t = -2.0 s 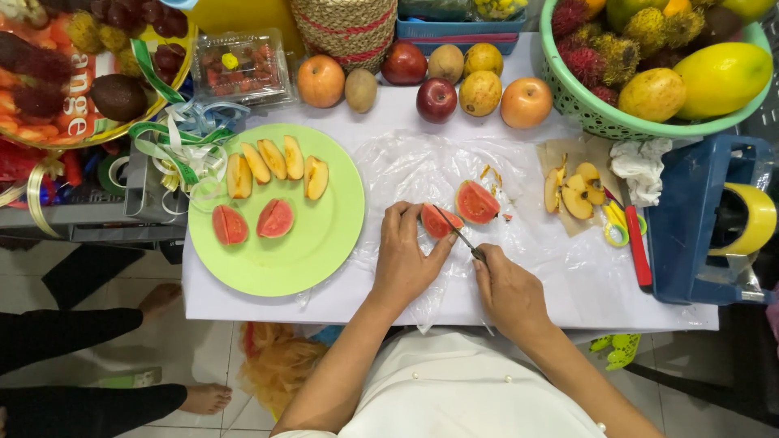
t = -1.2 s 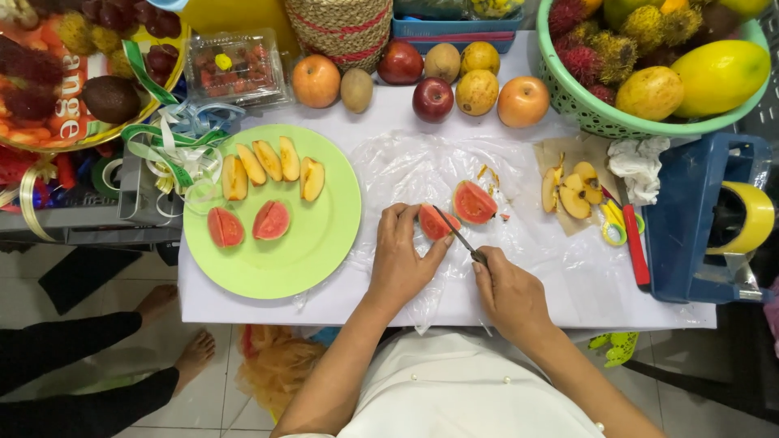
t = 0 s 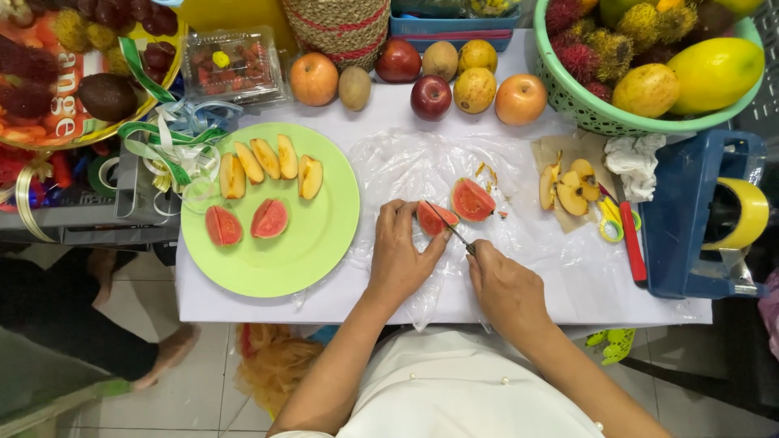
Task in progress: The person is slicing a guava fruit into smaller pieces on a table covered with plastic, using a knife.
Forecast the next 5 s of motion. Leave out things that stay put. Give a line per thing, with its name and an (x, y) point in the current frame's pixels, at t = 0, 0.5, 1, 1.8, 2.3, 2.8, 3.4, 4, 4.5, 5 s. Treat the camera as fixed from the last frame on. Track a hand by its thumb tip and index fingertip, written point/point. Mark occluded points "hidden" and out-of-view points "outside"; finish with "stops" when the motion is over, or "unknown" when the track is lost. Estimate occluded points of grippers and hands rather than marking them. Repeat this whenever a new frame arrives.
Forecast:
right hand: (474, 259)/(479, 258) (474, 258)/(482, 259) (473, 256)/(479, 258) (468, 255)/(476, 258) (465, 252)/(473, 258) (465, 251)/(474, 257) (467, 254)/(476, 263) (461, 245)/(470, 252) stops

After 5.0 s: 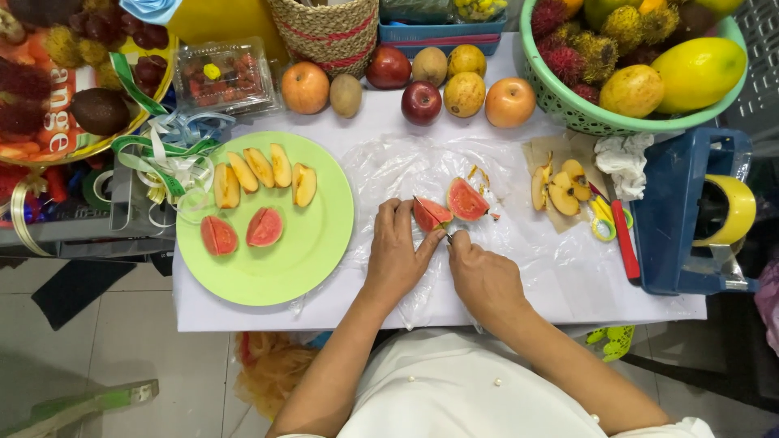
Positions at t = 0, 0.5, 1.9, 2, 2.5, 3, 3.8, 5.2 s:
small paring knife with dark handle: (448, 237) (454, 249) (457, 258) (456, 259) (455, 260) (456, 258) (458, 261) (535, 217)
pink guava wedge: (425, 217) (431, 233) (433, 243) (432, 245) (433, 245) (433, 247) (436, 249) (436, 259)
pink guava wedge: (437, 212) (444, 227) (447, 237) (446, 237) (446, 237) (447, 239) (448, 241) (451, 245)
left hand: (444, 231)/(414, 203) (450, 248)/(418, 220) (448, 261)/(416, 226) (449, 262)/(418, 229) (449, 267)/(419, 227) (452, 265)/(421, 219) (456, 265)/(425, 214) (430, 281)/(404, 237)
right hand: (455, 250)/(465, 257) (461, 264)/(473, 271) (464, 270)/(477, 277) (465, 273)/(478, 280) (464, 272)/(474, 279) (462, 272)/(475, 276) (467, 277)/(480, 283) (542, 240)/(562, 242)

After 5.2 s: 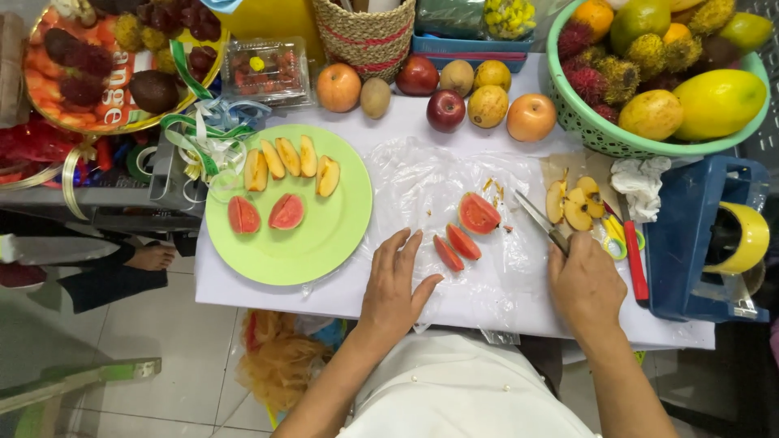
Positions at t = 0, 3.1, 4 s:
large knife with lime green handle: hidden (248, 399) (531, 251)
crumpled white tissue: (640, 185) (650, 231) (603, 178)
left hand: (440, 276)/(419, 230) (234, 388)/(234, 386) (488, 298)/(480, 306)
right hand: (553, 250)/(573, 255) (636, 256)/(665, 230) (604, 190)/(610, 179)

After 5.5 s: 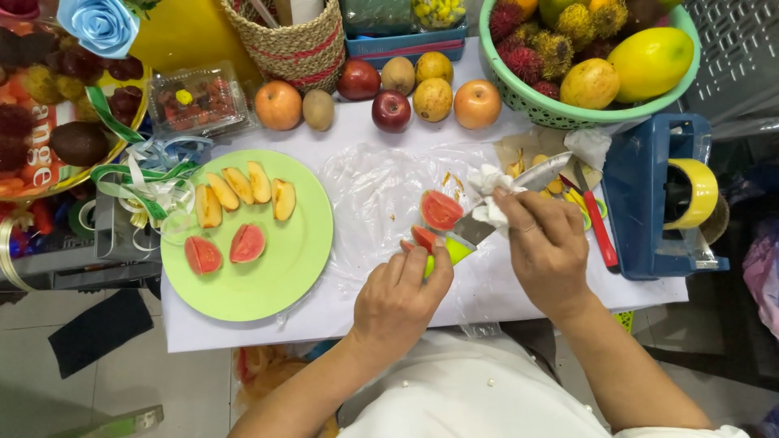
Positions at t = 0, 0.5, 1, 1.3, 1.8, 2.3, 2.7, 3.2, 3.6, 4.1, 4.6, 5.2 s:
large knife with lime green handle: (477, 226) (469, 239) (456, 231) (445, 223) (465, 232) (422, 239) (385, 236) (356, 245) (355, 244) (363, 243) (362, 244) (354, 244)
crumpled white tissue: (493, 195) (462, 216) (510, 180) (544, 180) (466, 251) (600, 161) (593, 171) (580, 183) (595, 181) stops
bunch of apple cores and scraps: (536, 173) (536, 173) (536, 173) (536, 173) (536, 173) (536, 173) (536, 173) (536, 173) (520, 180) (516, 177) (527, 179) (522, 182)
left hand: (424, 256)/(439, 251) (402, 251)/(422, 253) (382, 258)/(403, 259) (388, 272)/(388, 259) (424, 290)/(439, 287) (388, 298)/(407, 296) (372, 307)/(396, 290) (353, 311)/(380, 294) (352, 309)/(376, 293) (358, 308)/(382, 292) (357, 308)/(381, 292) (351, 308)/(374, 292)
right hand: (514, 205)/(495, 194) (495, 230)/(474, 211) (521, 197)/(516, 175) (564, 190)/(556, 182) (483, 230)/(475, 215) (619, 169)/(624, 141) (619, 193)/(613, 173) (583, 180)/(595, 160) (503, 198)/(552, 159) (506, 183)/(535, 154) (518, 192)/(537, 160) (517, 204)/(528, 166)

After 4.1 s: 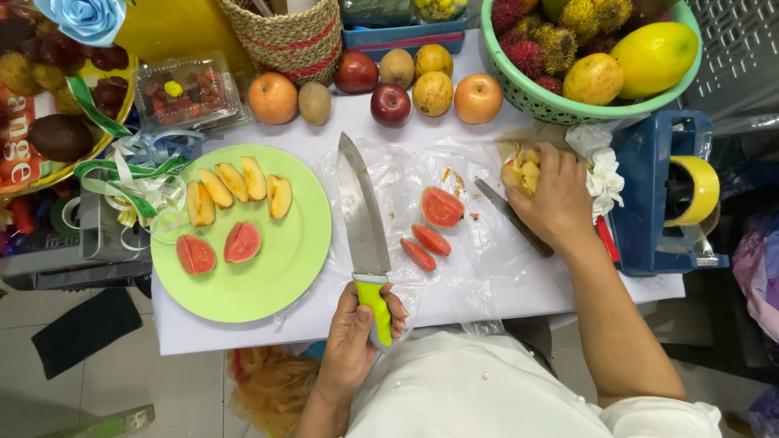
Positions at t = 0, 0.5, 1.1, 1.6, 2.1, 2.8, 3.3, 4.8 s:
large knife with lime green handle: (368, 241) (366, 241) (358, 242) (359, 243) (361, 243) (363, 240) (380, 229) (528, 208)
crumpled white tissue: (604, 180) (604, 180) (604, 180) (604, 180) (604, 180) (592, 171) (579, 178) (593, 178)
bunch of apple cores and scraps: (523, 173) (533, 175) (526, 178) (525, 165) (494, 168) (504, 166) stops
left hand: (364, 308)/(387, 290) (363, 307)/(385, 290) (357, 307)/(379, 290) (357, 309)/(379, 290) (359, 307)/(380, 290) (360, 305)/(381, 288) (377, 291)/(400, 275) outside/(362, 411)
right hand: (510, 178)/(539, 150) (521, 188)/(541, 155) (520, 200)/(531, 162) (510, 184)/(525, 151) (483, 186)/(492, 140) (602, 188)/(607, 177) (569, 184)/(572, 165) (536, 244)/(553, 225)

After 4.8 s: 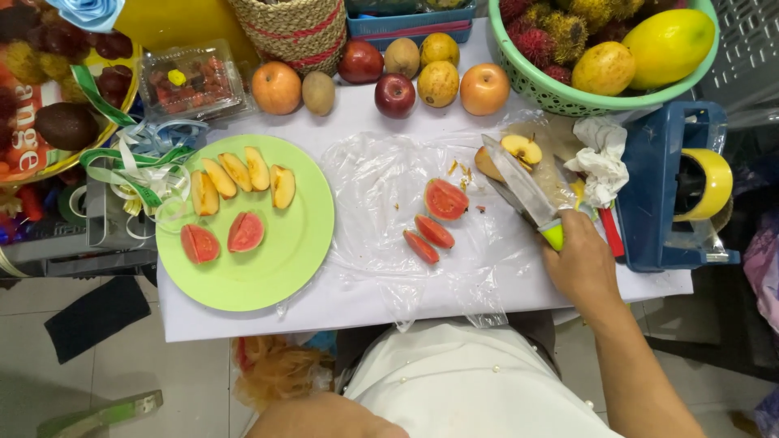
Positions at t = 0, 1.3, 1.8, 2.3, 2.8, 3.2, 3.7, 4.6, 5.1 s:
small paring knife with dark handle: (516, 207) (516, 207) (516, 207) (516, 207) (542, 207) (552, 225) (475, 251) (481, 238) (457, 253)
large knife with lime green handle: (534, 203) (504, 207) (567, 197) stops
pink guava wedge: (420, 246) (420, 246) (420, 246) (420, 246) (423, 250) (426, 254) (422, 251) (432, 253) (437, 271)
left hand: outside/(362, 403) (415, 237)/(397, 206) (403, 250)/(386, 220) (411, 261)/(394, 227) (421, 267)/(407, 228) (420, 268)/(413, 249) (411, 252)/(413, 242) (423, 252)/(424, 242) (424, 261)/(430, 249)
right hand: (542, 240)/(560, 221) (510, 243)/(525, 201) (565, 234)/(583, 207) (570, 222)/(582, 194) (548, 235)/(553, 216) (554, 251)/(547, 232) (481, 265)/(460, 243) (485, 256)/(465, 237) (460, 264)/(438, 240)

